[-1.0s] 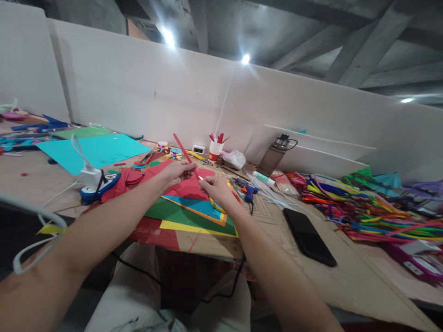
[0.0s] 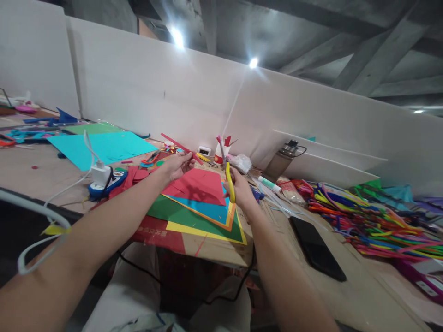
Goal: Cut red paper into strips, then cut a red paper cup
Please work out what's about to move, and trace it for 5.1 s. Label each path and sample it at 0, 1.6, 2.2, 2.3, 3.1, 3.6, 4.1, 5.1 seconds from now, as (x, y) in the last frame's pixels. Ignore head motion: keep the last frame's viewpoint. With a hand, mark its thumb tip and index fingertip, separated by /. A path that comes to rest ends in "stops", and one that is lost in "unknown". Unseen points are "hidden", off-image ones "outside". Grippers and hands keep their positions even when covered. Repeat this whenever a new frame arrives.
red paper strip: (182, 148) (205, 159) (207, 159) (207, 158) (209, 156) (220, 157) (224, 162) (209, 195)
yellow and red handled scissors: hidden (219, 174) (218, 176) (218, 175) (218, 181) (220, 182) (235, 166) (236, 168)
left hand: (192, 154)/(192, 154) (215, 176)/(214, 175) (216, 176)/(214, 177) (216, 175)/(213, 178) (211, 172)/(209, 176) (215, 177)/(210, 182) (219, 183)/(214, 186) (222, 187)/(218, 192)

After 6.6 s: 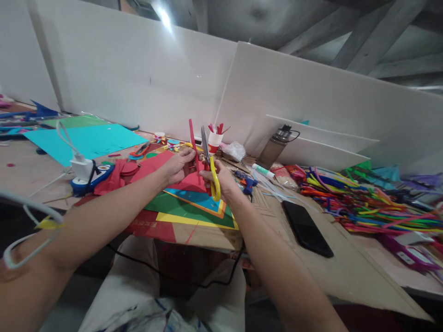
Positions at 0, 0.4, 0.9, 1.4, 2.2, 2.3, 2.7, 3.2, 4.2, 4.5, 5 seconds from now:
red paper strip: (195, 148) (199, 152) (198, 153) (199, 154) (199, 155) (197, 155) (192, 158) (194, 158) (172, 130) stops
yellow and red handled scissors: (210, 164) (210, 164) (209, 165) (210, 165) (212, 165) (211, 165) (209, 167) (210, 167) (204, 169) stops
left hand: (197, 150)/(199, 153) (204, 158)/(203, 161) (205, 166)/(204, 165) (206, 165)/(206, 164) (206, 164)/(200, 163) (204, 162)/(198, 161) (194, 155)/(191, 152) (195, 151)/(190, 151) (180, 137)/(177, 138) stops

